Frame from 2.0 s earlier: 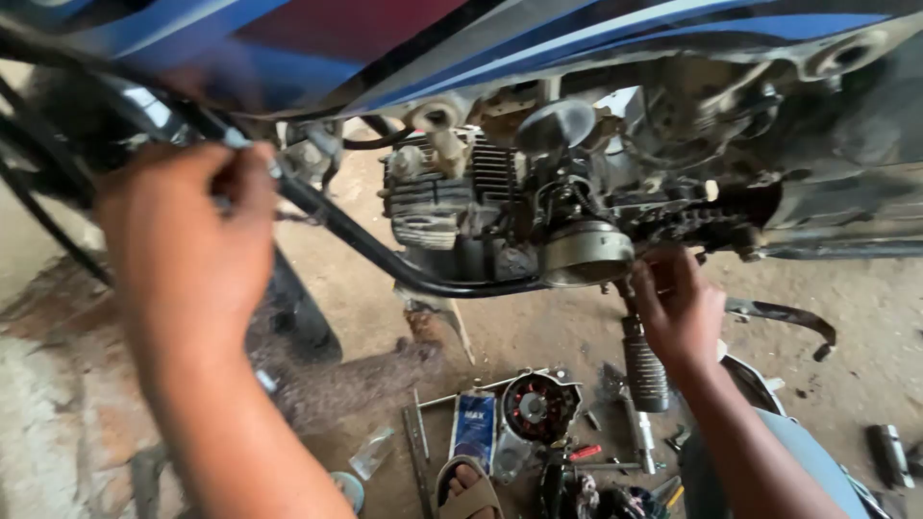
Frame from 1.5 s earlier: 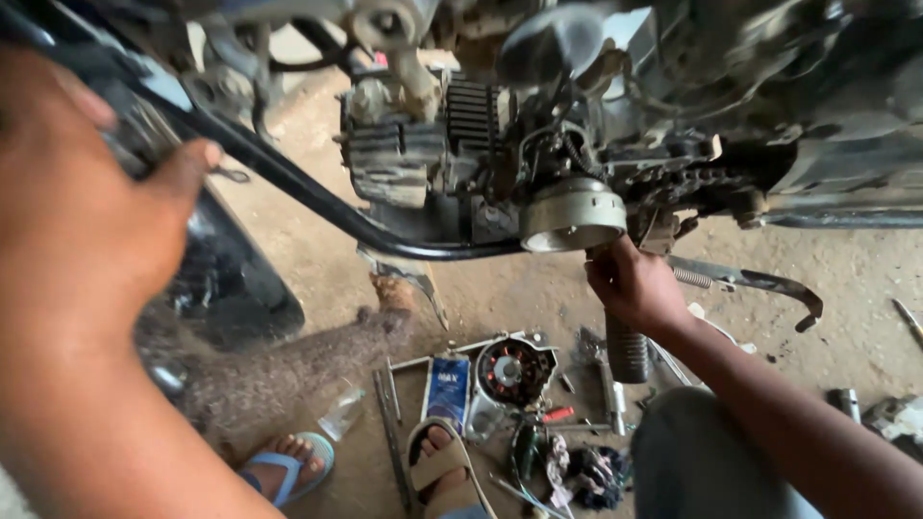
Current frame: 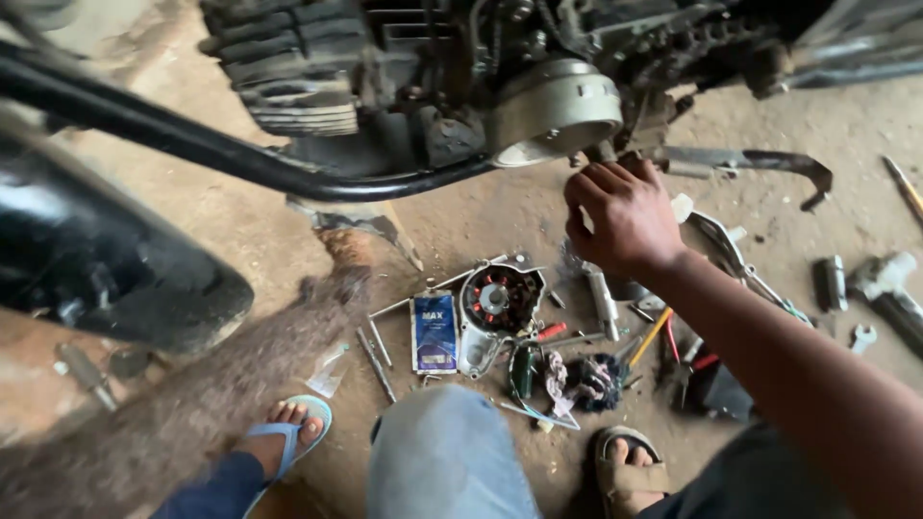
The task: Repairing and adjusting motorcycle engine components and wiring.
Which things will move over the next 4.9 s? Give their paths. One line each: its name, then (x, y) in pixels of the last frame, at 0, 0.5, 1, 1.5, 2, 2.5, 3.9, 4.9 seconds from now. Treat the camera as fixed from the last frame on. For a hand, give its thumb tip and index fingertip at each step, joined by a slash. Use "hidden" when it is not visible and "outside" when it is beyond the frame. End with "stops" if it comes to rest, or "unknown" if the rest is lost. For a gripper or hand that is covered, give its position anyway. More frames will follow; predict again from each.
right hand: (578, 214)/(580, 204) (584, 209)/(587, 200) (577, 200)/(577, 189) (628, 116)/(609, 105) (596, 134)/(613, 118) (585, 176)/(560, 165) (589, 124)/(546, 136) (587, 123)/(541, 125)

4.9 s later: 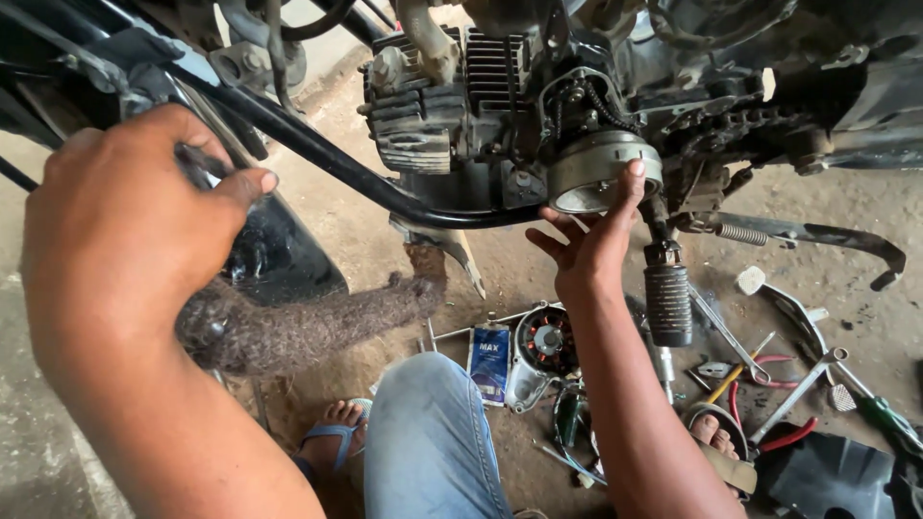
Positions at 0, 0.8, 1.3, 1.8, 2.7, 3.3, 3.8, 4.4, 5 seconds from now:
dark and pink cleaning rag: (610, 436) (610, 436) (610, 436) (608, 433) (687, 485) (656, 384) (687, 425) (646, 372) (742, 273)
left hand: (263, 185)/(207, 158) (268, 181)/(213, 176) unknown
right hand: (639, 173)/(604, 181) (551, 250)/(533, 247) (603, 425)/(621, 391) (599, 397)/(602, 395) (728, 470)/(723, 381) (678, 487)/(628, 390) outside/(640, 451) (681, 414)/(657, 321) (733, 316)/(743, 278)

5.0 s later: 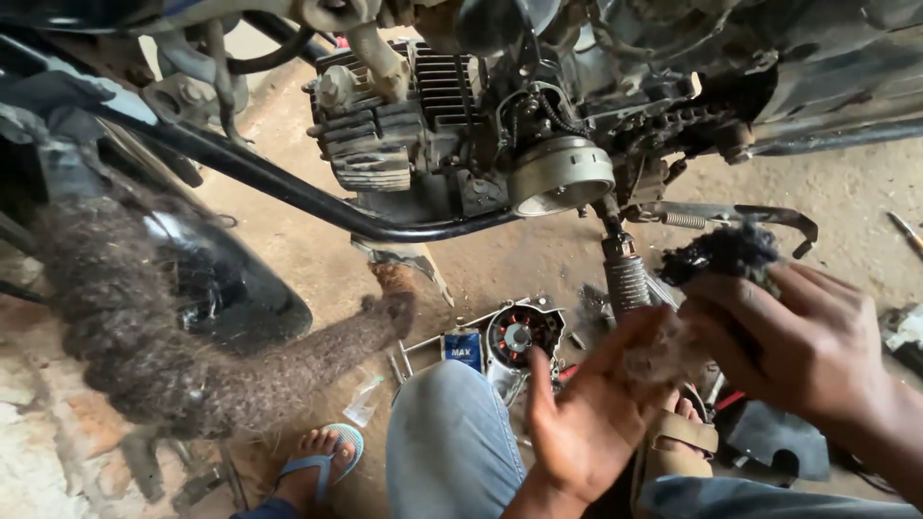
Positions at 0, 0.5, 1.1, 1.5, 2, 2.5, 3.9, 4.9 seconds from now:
dark and pink cleaning rag: (707, 291) (584, 464) (606, 387) (622, 346) (645, 378) (679, 308) (596, 373) (670, 426)
left hand: (536, 339)/(647, 311) (530, 336)/(632, 287) (565, 331)/(645, 296) (591, 363)/(685, 348) (609, 366)/(634, 291) (419, 309)/(489, 236) (483, 314)/(569, 257) (432, 346)/(444, 325)
right hand: (691, 315)/(698, 280) (609, 485)/(582, 455) (623, 426)/(620, 397) (621, 383)/(626, 358) (625, 409)/(615, 380) (662, 315)/(660, 266) (609, 418)/(595, 395) (637, 405)/(631, 401)

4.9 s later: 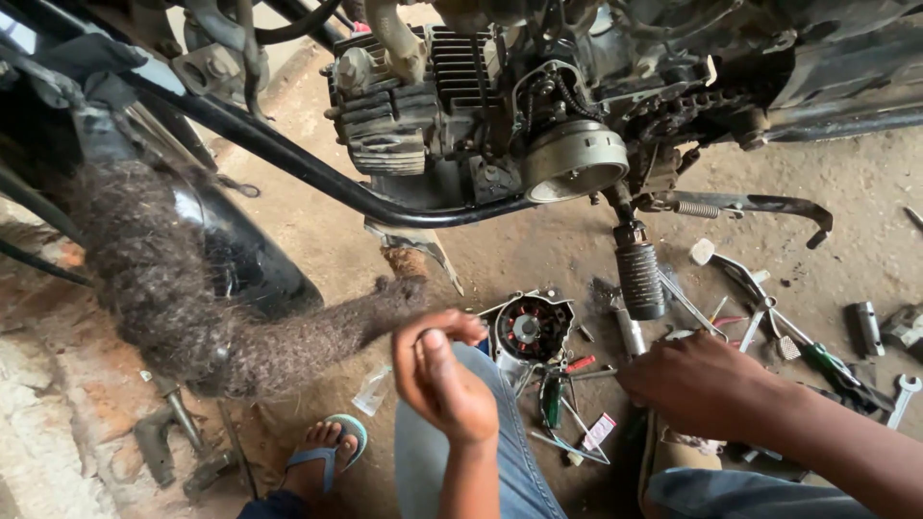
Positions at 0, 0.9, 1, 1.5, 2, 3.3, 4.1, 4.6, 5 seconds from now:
dark and pink cleaning rag: (678, 418) (629, 420) (628, 423) (576, 406) stops
left hand: (434, 337)/(445, 316) (364, 358)/(376, 355) (346, 370)/(367, 301) (340, 364)/(353, 289) (366, 335)/(350, 293) (361, 310)/(373, 294) (366, 312)/(376, 294) (369, 311)/(379, 296) (373, 308)/(383, 296)
right hand: (641, 394)/(636, 391) (615, 417)/(600, 385) (608, 427)/(597, 389) (621, 435)/(604, 404) (606, 333)/(604, 320) (589, 292)/(595, 284) (591, 294)/(589, 281) (589, 291)/(600, 286) (592, 294)/(601, 286)

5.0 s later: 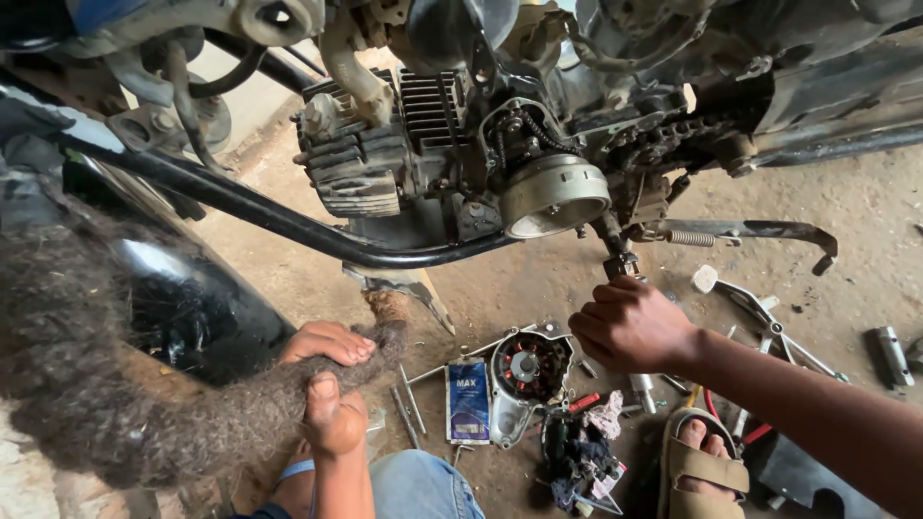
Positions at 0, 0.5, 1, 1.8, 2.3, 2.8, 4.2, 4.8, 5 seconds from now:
left hand: (329, 379)/(348, 359) (326, 381)/(347, 359) (328, 381)/(346, 357) (327, 384)/(346, 362) (325, 384)/(347, 364) (325, 383)/(345, 362) (328, 395)/(342, 358) (327, 394)/(341, 357) (358, 361)/(337, 333)
right hand: (583, 337)/(592, 328) (580, 334)/(595, 327) (581, 335)/(594, 328) (583, 337)/(592, 329) (582, 339)/(585, 328) (583, 342)/(587, 333) (560, 347)/(533, 319) (570, 347)/(577, 340) (570, 346)/(578, 340)

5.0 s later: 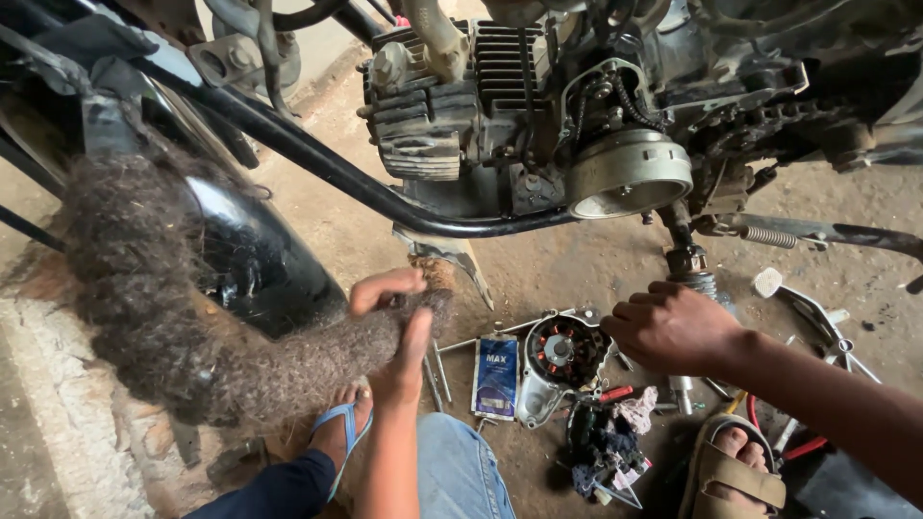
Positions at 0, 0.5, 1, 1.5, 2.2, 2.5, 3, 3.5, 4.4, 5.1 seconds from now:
left hand: (419, 323)/(397, 293) (447, 316)/(437, 289) (445, 312)/(438, 286) (449, 317)/(437, 288) (439, 305)/(427, 291) (440, 304)/(425, 290) (439, 299)/(426, 288) (442, 302)/(423, 280) (442, 296)/(436, 290) (446, 299)/(441, 289)
right hand: (619, 337)/(628, 331) (621, 341)/(633, 335) (618, 339)/(624, 329) (618, 337)/(627, 330) (617, 334)/(631, 326) (617, 337)/(626, 325) (604, 334)/(588, 310) (470, 327)/(426, 286) (466, 298)/(466, 263) (458, 276)/(478, 311)

